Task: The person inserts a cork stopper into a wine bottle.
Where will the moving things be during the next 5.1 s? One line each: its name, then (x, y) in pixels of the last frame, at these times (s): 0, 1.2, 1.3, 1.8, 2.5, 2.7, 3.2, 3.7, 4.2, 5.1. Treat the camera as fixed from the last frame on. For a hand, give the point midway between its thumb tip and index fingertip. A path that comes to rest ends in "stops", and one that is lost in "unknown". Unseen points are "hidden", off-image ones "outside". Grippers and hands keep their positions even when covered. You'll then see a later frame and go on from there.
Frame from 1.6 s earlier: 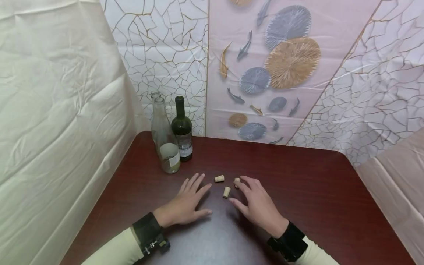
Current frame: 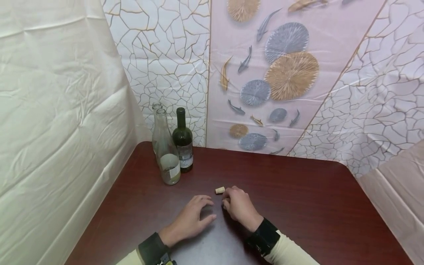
tan cork stopper: (226, 204) (221, 202) (221, 202) (216, 200) (216, 205) (216, 207) (216, 206) (219, 203) stops
left hand: (219, 208) (223, 204) (223, 204) (218, 202) (217, 206) (217, 207) (217, 206) (196, 173) (169, 145) (169, 126)

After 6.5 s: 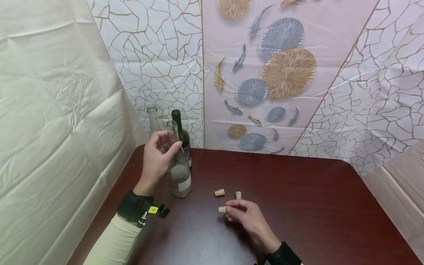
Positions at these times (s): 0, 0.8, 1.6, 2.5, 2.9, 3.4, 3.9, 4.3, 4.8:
tan cork stopper: (223, 210) (225, 211) (223, 210) (212, 178) (209, 163) (203, 145) (200, 134) (195, 128) (186, 127)
clear wine bottle with white label: (178, 166) (187, 173) (191, 176) stops
left hand: (181, 139) (192, 147) (197, 152) (198, 155) stops
right hand: (230, 205) (232, 206) (230, 204) (217, 175) (212, 159) (205, 140) (202, 128) (196, 121) (188, 121)

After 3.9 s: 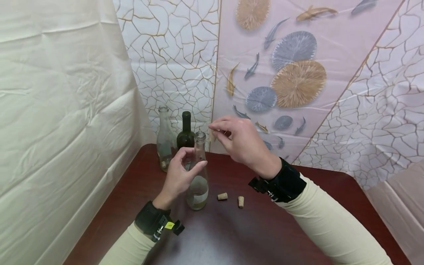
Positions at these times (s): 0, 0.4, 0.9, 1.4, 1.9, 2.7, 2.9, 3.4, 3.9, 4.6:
tan cork stopper: (212, 135) (208, 129) (200, 128) stops
right hand: (215, 130) (210, 123) (202, 122) (200, 127) (199, 130) (199, 130) (199, 130) (198, 127) (200, 127) (202, 129)

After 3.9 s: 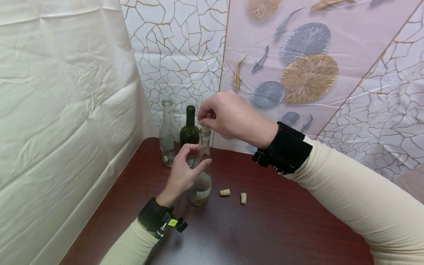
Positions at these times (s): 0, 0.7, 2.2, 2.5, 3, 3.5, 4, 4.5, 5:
tan cork stopper: (205, 128) (205, 127) (212, 121) (216, 118) (224, 113) (228, 111) stops
clear wine bottle with white label: (201, 174) (201, 173) (208, 168) (211, 165) (219, 160) (223, 157) stops
left hand: (211, 154) (211, 154) (218, 150) (220, 147) (228, 142) (232, 140) (224, 142) (209, 172) (209, 179)
right hand: (206, 123) (209, 125) (256, 179) (257, 192) (257, 201) (258, 201) (262, 194) (259, 196) (258, 198)

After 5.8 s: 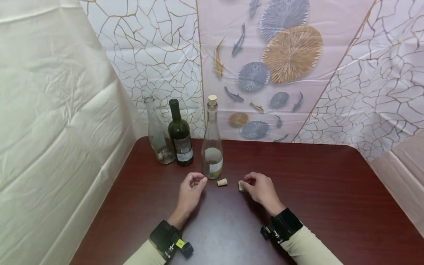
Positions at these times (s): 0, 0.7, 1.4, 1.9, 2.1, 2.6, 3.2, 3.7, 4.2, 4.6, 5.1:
tan cork stopper: (241, 185) (240, 186) (234, 182) (233, 183) (233, 183) (228, 183) (226, 183) (227, 185) (228, 185) (228, 185) (231, 187)
left hand: (209, 176) (212, 179) (232, 181) (237, 185) (237, 185) (230, 183) (228, 182) (229, 184) (218, 169) (187, 133) (177, 117)
right hand: (246, 180) (243, 180) (238, 177) (237, 179) (238, 178) (239, 176) (235, 180) (232, 183) (234, 182) (236, 183) (239, 185)

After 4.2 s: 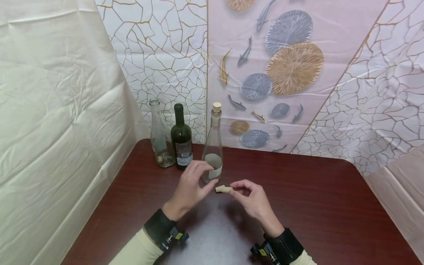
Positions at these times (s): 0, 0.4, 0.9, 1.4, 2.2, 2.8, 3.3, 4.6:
tan cork stopper: (227, 190) (227, 190) (230, 192) (230, 194) (230, 195) (230, 195) (229, 197) (229, 199)
dark green wine bottle: (182, 141) (182, 141) (182, 141) (182, 141) (184, 141) (185, 144) (186, 148) (188, 158)
left hand: (218, 174) (190, 137) (182, 121) (182, 117) (185, 118) (187, 122) (188, 126) (191, 136)
right hand: (234, 188) (235, 189) (238, 191) (238, 192) stops

